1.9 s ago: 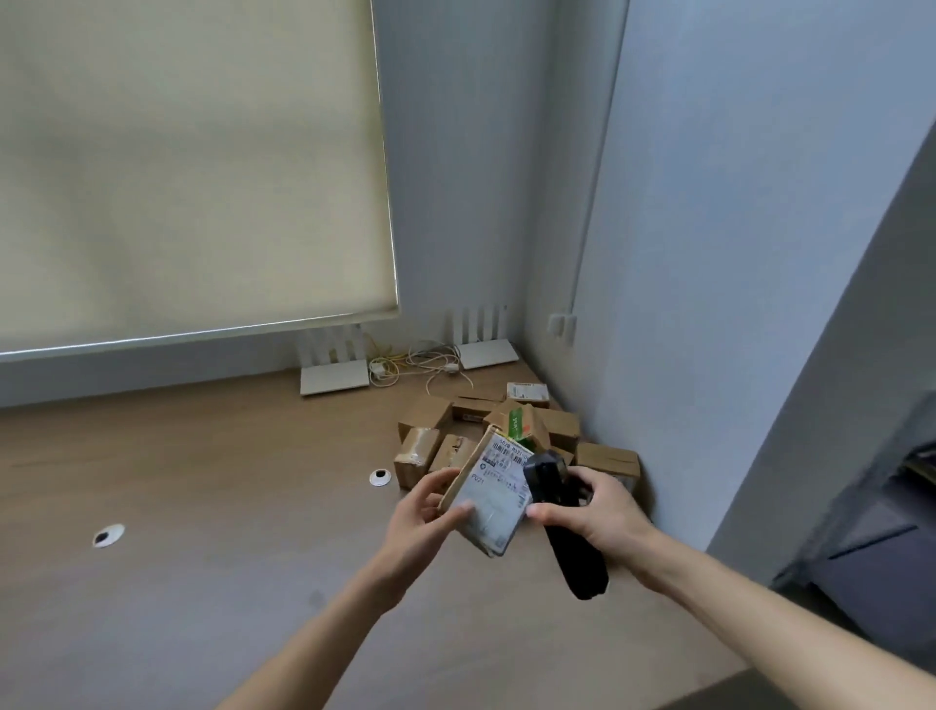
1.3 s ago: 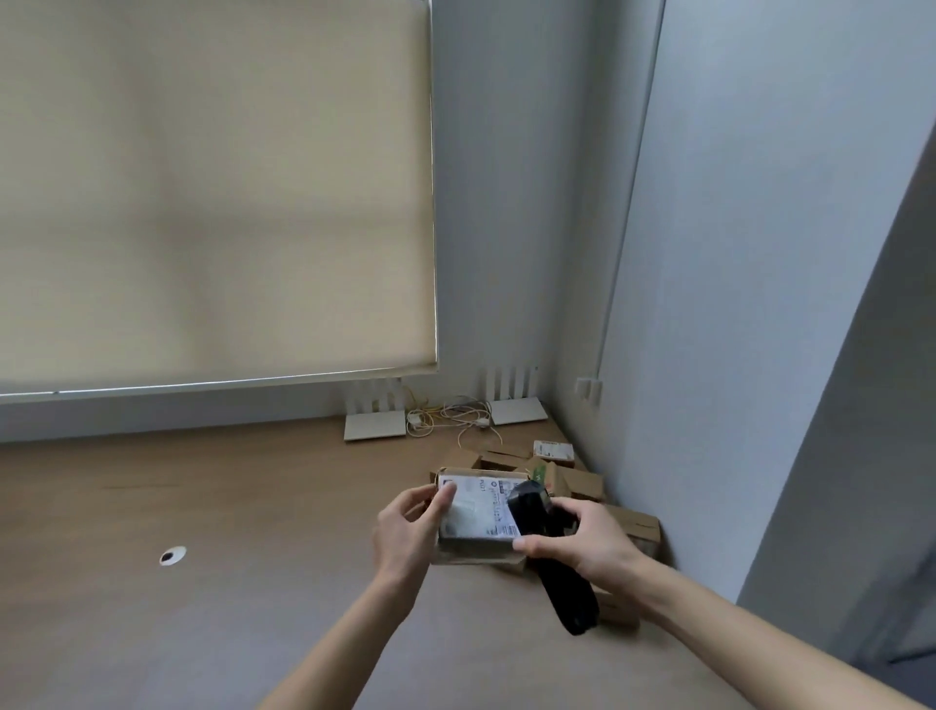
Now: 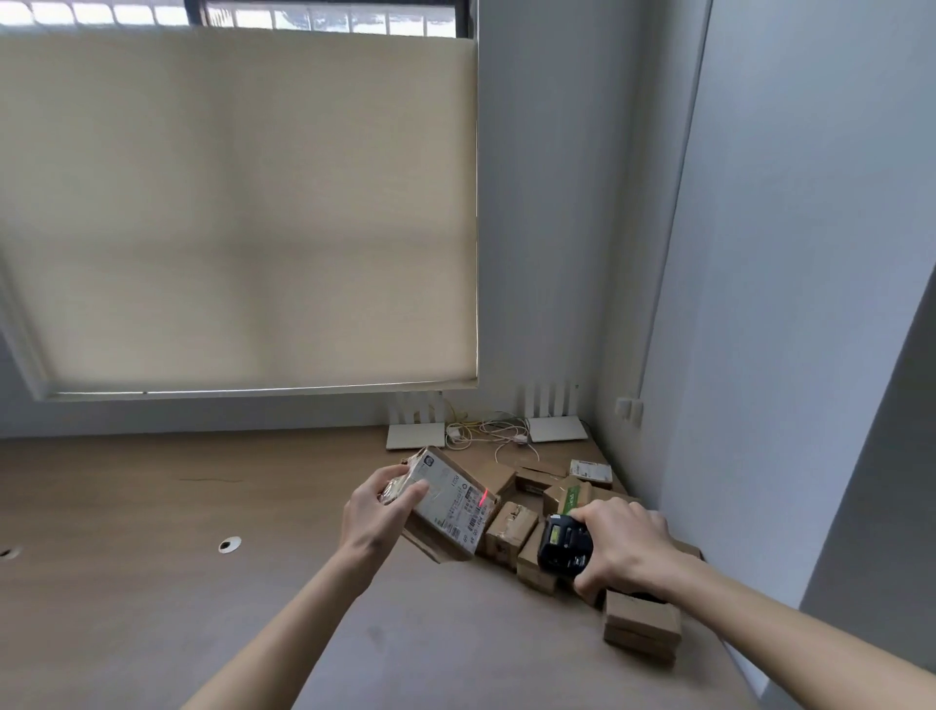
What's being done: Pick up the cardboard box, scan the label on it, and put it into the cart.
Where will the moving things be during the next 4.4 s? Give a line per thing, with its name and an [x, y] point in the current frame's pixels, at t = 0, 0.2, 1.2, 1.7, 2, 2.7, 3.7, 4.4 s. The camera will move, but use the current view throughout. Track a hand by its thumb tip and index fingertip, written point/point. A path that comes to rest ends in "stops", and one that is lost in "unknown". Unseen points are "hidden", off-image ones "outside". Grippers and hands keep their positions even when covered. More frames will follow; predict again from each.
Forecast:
black handheld barcode scanner: [585, 556] [559, 556] outside hidden hidden outside outside outside
small taped cardboard box with white label: [442, 505] [418, 512] outside hidden hidden outside hidden hidden
left hand: [424, 483]/[416, 470] [394, 490]/[385, 476] outside unknown
right hand: [577, 584]/[575, 534] [546, 582]/[544, 527] outside unknown

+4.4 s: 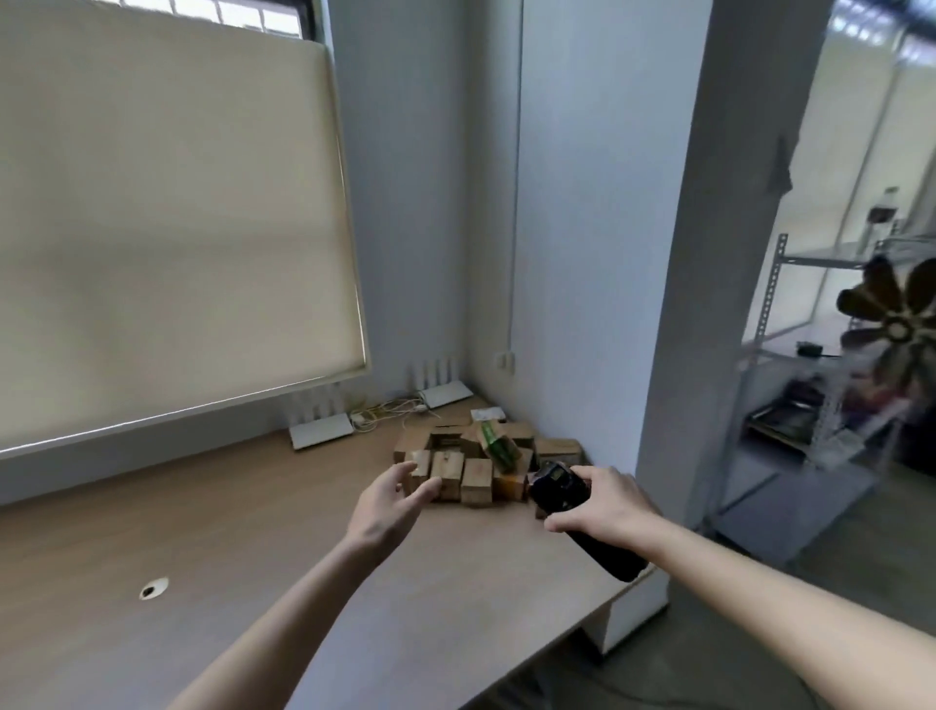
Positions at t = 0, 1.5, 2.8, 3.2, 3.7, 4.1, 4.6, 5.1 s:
black handheld barcode scanner: [585, 521] [529, 424] [532, 403] [542, 395] [558, 386] [558, 393] [559, 397] [503, 412]
cardboard box with green tape: [497, 444] [503, 419] [496, 388] [498, 385] [517, 385] [489, 380] [480, 382] [431, 388]
left hand: [439, 479]/[418, 466] [492, 423]/[480, 426] [494, 392]/[475, 386] [496, 390]/[469, 374] [514, 382]/[474, 371] [493, 384]/[470, 372] [489, 381]/[456, 372] [437, 392]/[367, 379]
right hand: [542, 526]/[557, 496] [512, 421]/[519, 419] [512, 397]/[516, 391] [525, 389]/[519, 387] [541, 389]/[535, 377] [537, 398]/[531, 381] [539, 404]/[533, 387] [482, 413]/[478, 408]

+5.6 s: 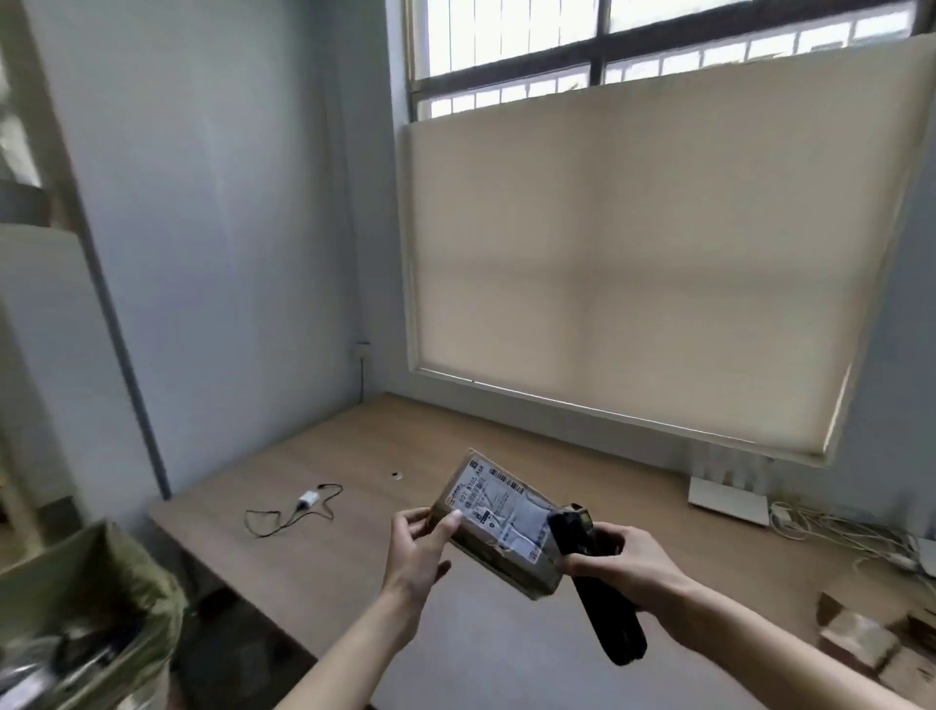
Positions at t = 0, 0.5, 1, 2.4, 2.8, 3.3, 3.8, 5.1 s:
black handheld barcode scanner: [597, 584] [185, 581] [58, 564] [231, 448] [424, 476] outside outside outside
cardboard box with green tape: [502, 524] [98, 589] outside hidden hidden hidden hidden hidden
left hand: [459, 515]/[437, 518] [33, 607]/[19, 614] outside [160, 429]/[166, 428] [380, 428]/[388, 429] [656, 543]/[660, 545] [892, 616]/[881, 614] outside
right hand: [567, 572]/[567, 552] [144, 589]/[161, 557] [8, 571]/[42, 555] [204, 451]/[232, 442] [395, 468]/[424, 462] [709, 670]/[785, 696] outside outside

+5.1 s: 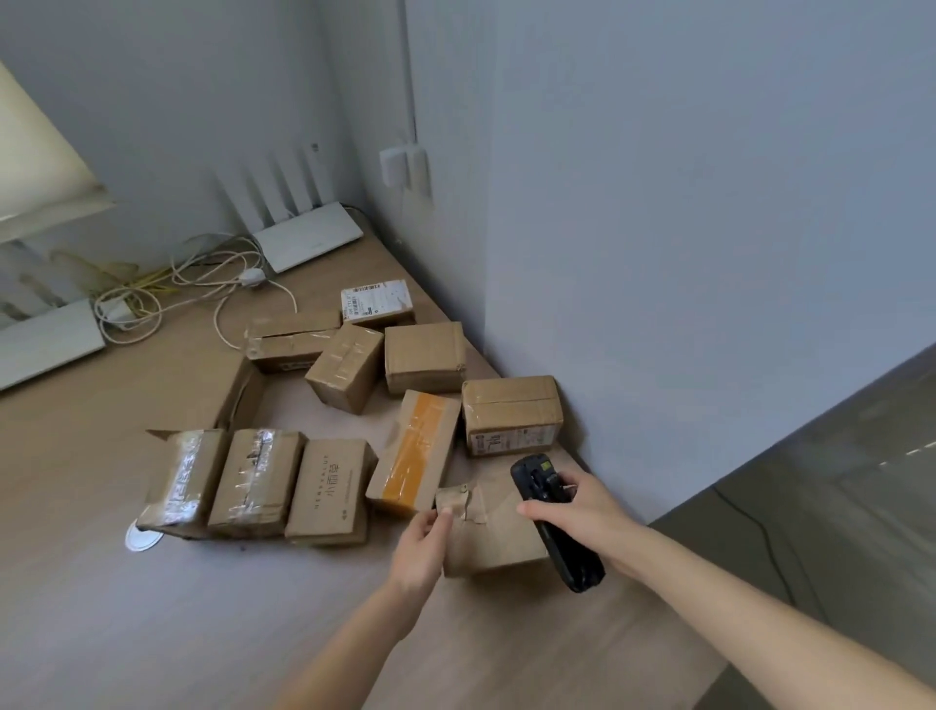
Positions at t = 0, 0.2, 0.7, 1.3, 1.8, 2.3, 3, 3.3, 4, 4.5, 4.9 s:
black handheld barcode scanner: [557, 523] [574, 536] outside hidden hidden hidden hidden hidden hidden hidden hidden
brown cardboard box with printed shipping label: [493, 526] [496, 528] outside hidden hidden hidden hidden hidden hidden hidden hidden
left hand: [449, 507]/[448, 514] [438, 507]/[443, 531] outside unknown
right hand: [516, 511]/[539, 486] [530, 514]/[563, 483] outside unknown

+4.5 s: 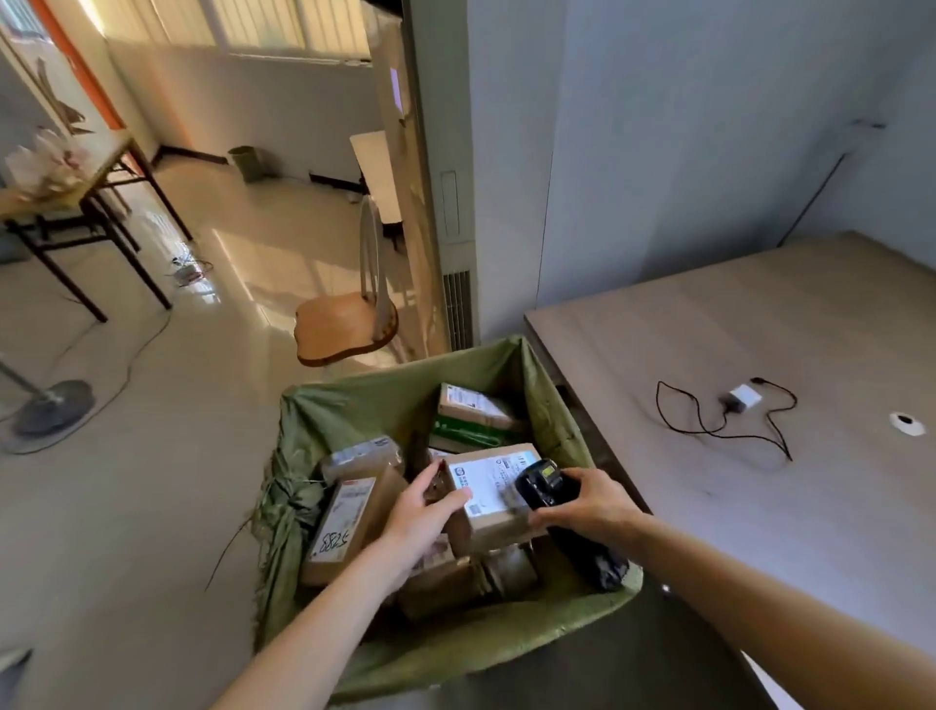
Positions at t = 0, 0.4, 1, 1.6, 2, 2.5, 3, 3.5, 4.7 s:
black handheld barcode scanner: [570, 524] [628, 515] outside hidden hidden hidden hidden hidden hidden
brown cardboard box with printed shipping label: [493, 498] [512, 493] hidden hidden hidden hidden hidden hidden hidden
left hand: [465, 489]/[442, 462] [475, 449]/[465, 429] outside unknown
right hand: [526, 523]/[541, 488] [576, 520]/[596, 474] outside unknown

